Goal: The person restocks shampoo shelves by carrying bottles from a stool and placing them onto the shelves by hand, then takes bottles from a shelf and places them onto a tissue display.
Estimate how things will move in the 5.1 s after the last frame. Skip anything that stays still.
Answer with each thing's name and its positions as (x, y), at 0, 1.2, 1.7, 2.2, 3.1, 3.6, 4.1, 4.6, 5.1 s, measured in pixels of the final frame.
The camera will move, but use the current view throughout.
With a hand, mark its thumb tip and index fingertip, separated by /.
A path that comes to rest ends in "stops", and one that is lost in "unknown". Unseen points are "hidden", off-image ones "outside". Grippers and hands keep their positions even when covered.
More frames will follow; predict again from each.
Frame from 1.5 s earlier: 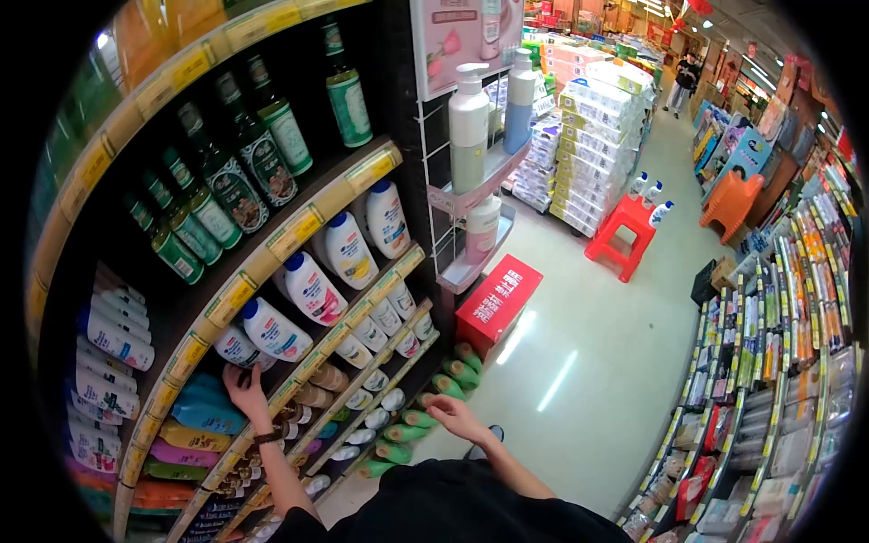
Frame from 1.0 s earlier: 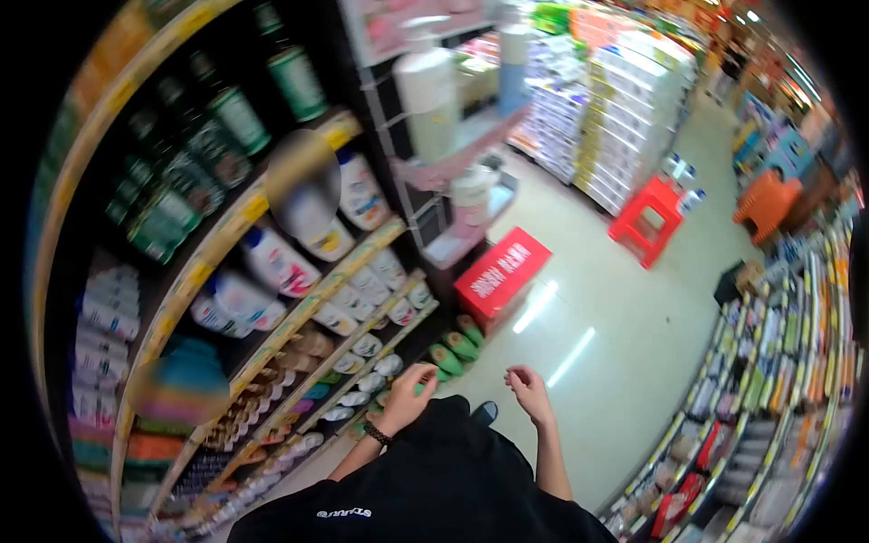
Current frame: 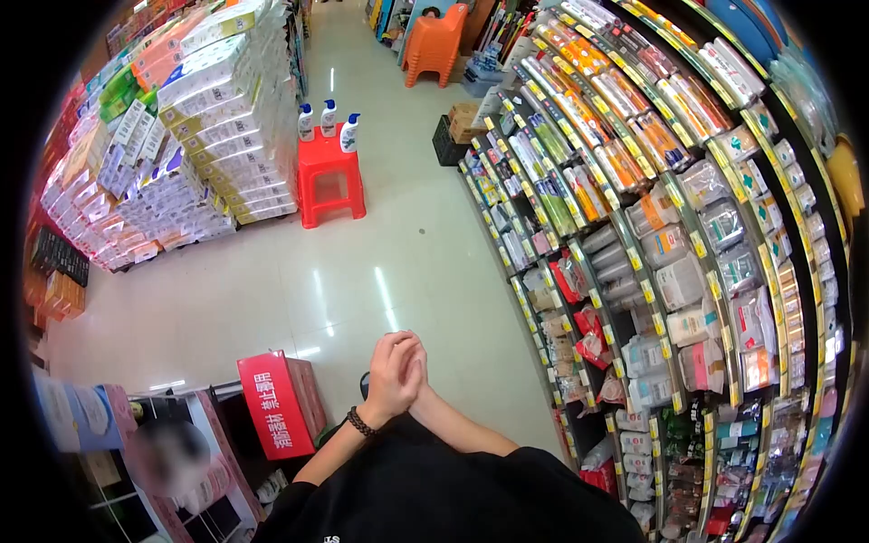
white shampoo bottle with blue pump: (329, 119) (329, 119) (329, 119) (329, 119) (329, 122) (319, 125) (351, 125) (388, 173) (404, 252)
left hand: (419, 361)/(416, 344) (307, 182)/(313, 181) (327, 148)/(333, 154) (337, 98)/(337, 98) (332, 111)/(334, 108) (328, 103)/(333, 101) (358, 86)/(366, 85) (397, 128)/(408, 129) (413, 227)/(433, 243)
right hand: (394, 347)/(380, 345) (299, 165)/(295, 169) (330, 127)/(326, 129) (345, 98)/(343, 100) (330, 110)/(331, 112) (324, 125)/(331, 117) (346, 135)/(360, 127) (369, 173)/(383, 185) (376, 225)/(387, 237)

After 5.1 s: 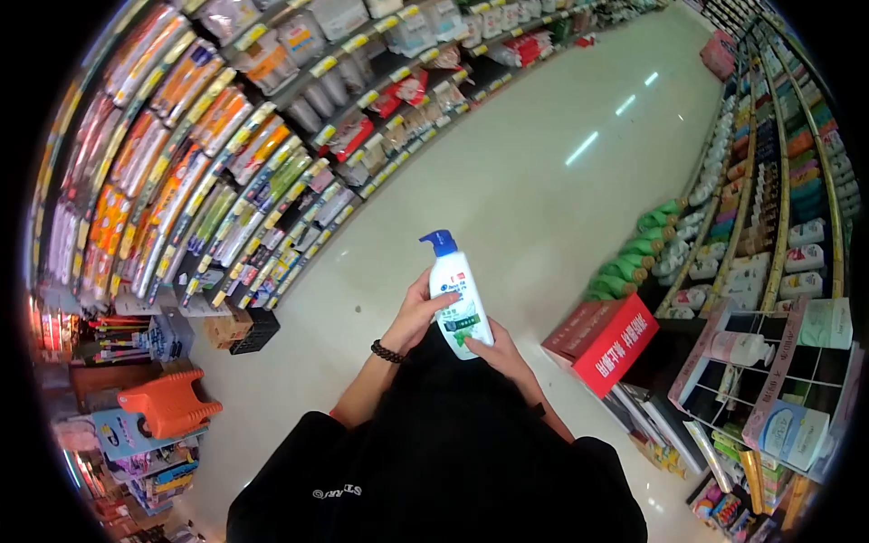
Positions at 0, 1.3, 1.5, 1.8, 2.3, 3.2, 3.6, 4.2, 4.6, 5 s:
white shampoo bottle with blue pump: (458, 299) (687, 180) (722, 175) (759, 191) (797, 205) (807, 224) stops
left hand: (457, 296)/(454, 267) (717, 170)/(713, 165) (740, 170)/(738, 163) (756, 178)/(761, 169) (787, 186)/(796, 182) (801, 220)/(812, 210) (797, 223)/(808, 212) (796, 218)/(807, 208) (763, 206)/(770, 210) (702, 182)/(704, 191)
right hand: (466, 341)/(464, 322) (683, 179)/(680, 178) (722, 170)/(720, 172) (760, 178)/(759, 184) (794, 187)/(794, 197) (794, 204)/(797, 211) (785, 204)/(785, 208) unknown

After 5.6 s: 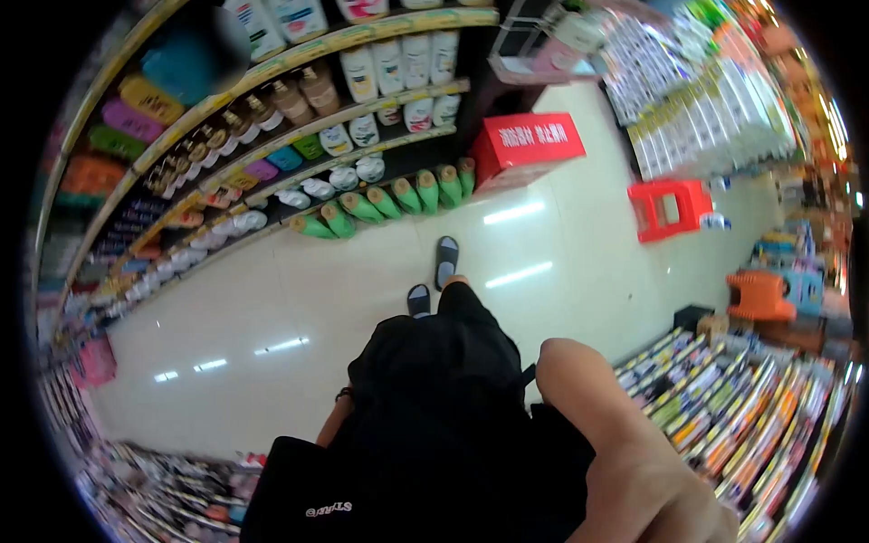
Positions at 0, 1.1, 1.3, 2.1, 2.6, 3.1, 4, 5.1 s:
white shampoo bottle with blue pump: (715, 185) (715, 185) (715, 185) (715, 185) (715, 185) (715, 185) (716, 188) (693, 178)
left hand: (363, 380)/(363, 376) (501, 257)/(498, 252) (515, 246)/(510, 243) (695, 236)/(695, 235) (726, 215)/(726, 214) (732, 189)/(732, 191) (730, 187)/(731, 187) (723, 165)/(723, 173)
right hand: outside (806, 412)/(810, 409) (783, 331)/(798, 313) (709, 237)/(708, 234) (724, 217)/(722, 214) (744, 195)/(738, 199) (729, 162)/(725, 163) (707, 164)/(702, 174)

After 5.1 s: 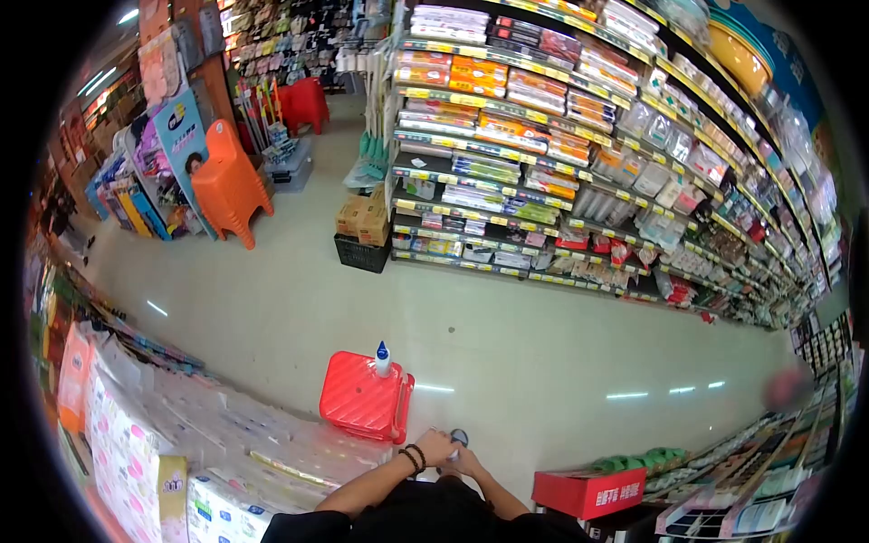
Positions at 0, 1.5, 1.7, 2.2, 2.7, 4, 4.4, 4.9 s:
white shampoo bottle with blue pump: (455, 445) (582, 409) (591, 385) (623, 338) (643, 338) (722, 379) (744, 394) (753, 399)
left hand: (446, 458)/(454, 445) (626, 401)/(626, 382) (625, 372)/(624, 357) (655, 310)/(653, 305) (685, 312)/(685, 314) (752, 367)/(753, 365) (771, 374)/(770, 373) (778, 391)/(779, 393)
right hand: (438, 461)/(447, 448) (588, 423)/(589, 407) (600, 400)/(598, 390) (634, 342)/(633, 338) (654, 343)/(650, 342) (734, 369)/(734, 366) (751, 379)/(751, 380) (764, 388)/(765, 392)

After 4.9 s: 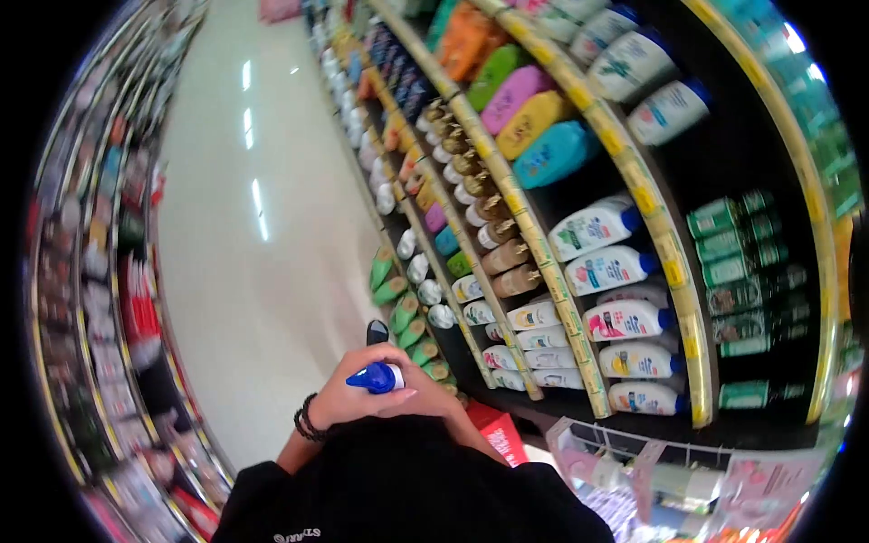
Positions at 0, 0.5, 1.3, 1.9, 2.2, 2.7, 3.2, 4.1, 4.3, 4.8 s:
white shampoo bottle with blue pump: (382, 379) (448, 236) (574, 204) (584, 191) (580, 191) (581, 196) (587, 196) (582, 186) (582, 186) hidden
left hand: (411, 392)/(406, 368) (448, 252)/(449, 220) (563, 184)/(586, 166) (583, 174)/(606, 156) (586, 179)/(609, 161) (590, 176)/(599, 167) (613, 174)/(618, 170) (368, 302)/(379, 303) (404, 333)/(413, 333) (397, 370)/(401, 366)
right hand: (376, 406)/(369, 364) (439, 257)/(449, 232) (547, 190)/(576, 208) (548, 183)/(583, 209) (544, 189)/(578, 208) (537, 189)/(547, 193) (544, 196)/(556, 201) (385, 374)/(390, 376) (383, 408)/(387, 409) (280, 496)/(297, 496)

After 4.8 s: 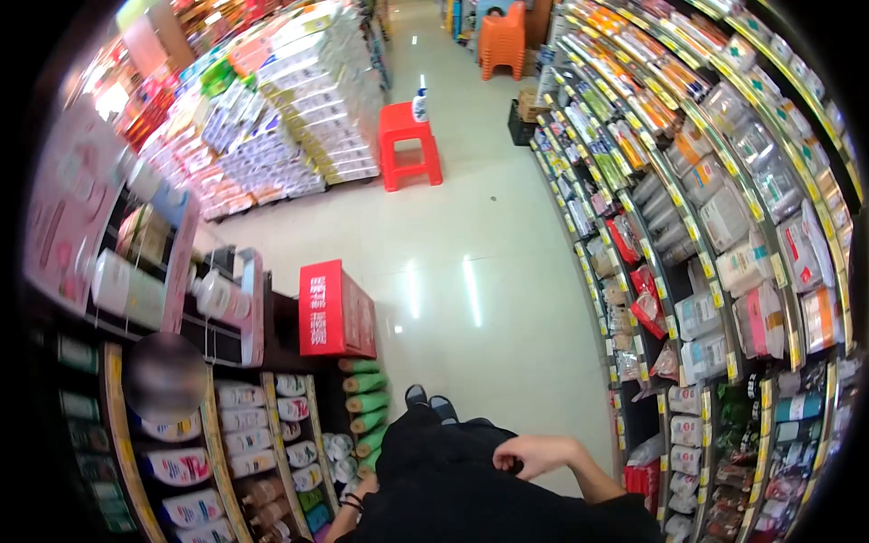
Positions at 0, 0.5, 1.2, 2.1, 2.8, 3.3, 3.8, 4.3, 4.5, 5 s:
right hand: (515, 478)/(500, 469) (507, 356)/(510, 354) (518, 292)/(518, 298) (454, 157)/(458, 162) (452, 93)/(453, 98) (413, 99)/(415, 103) (425, 92)/(431, 98) (421, 93)/(423, 94) (416, 81)/(418, 83) (407, 79)/(407, 86)

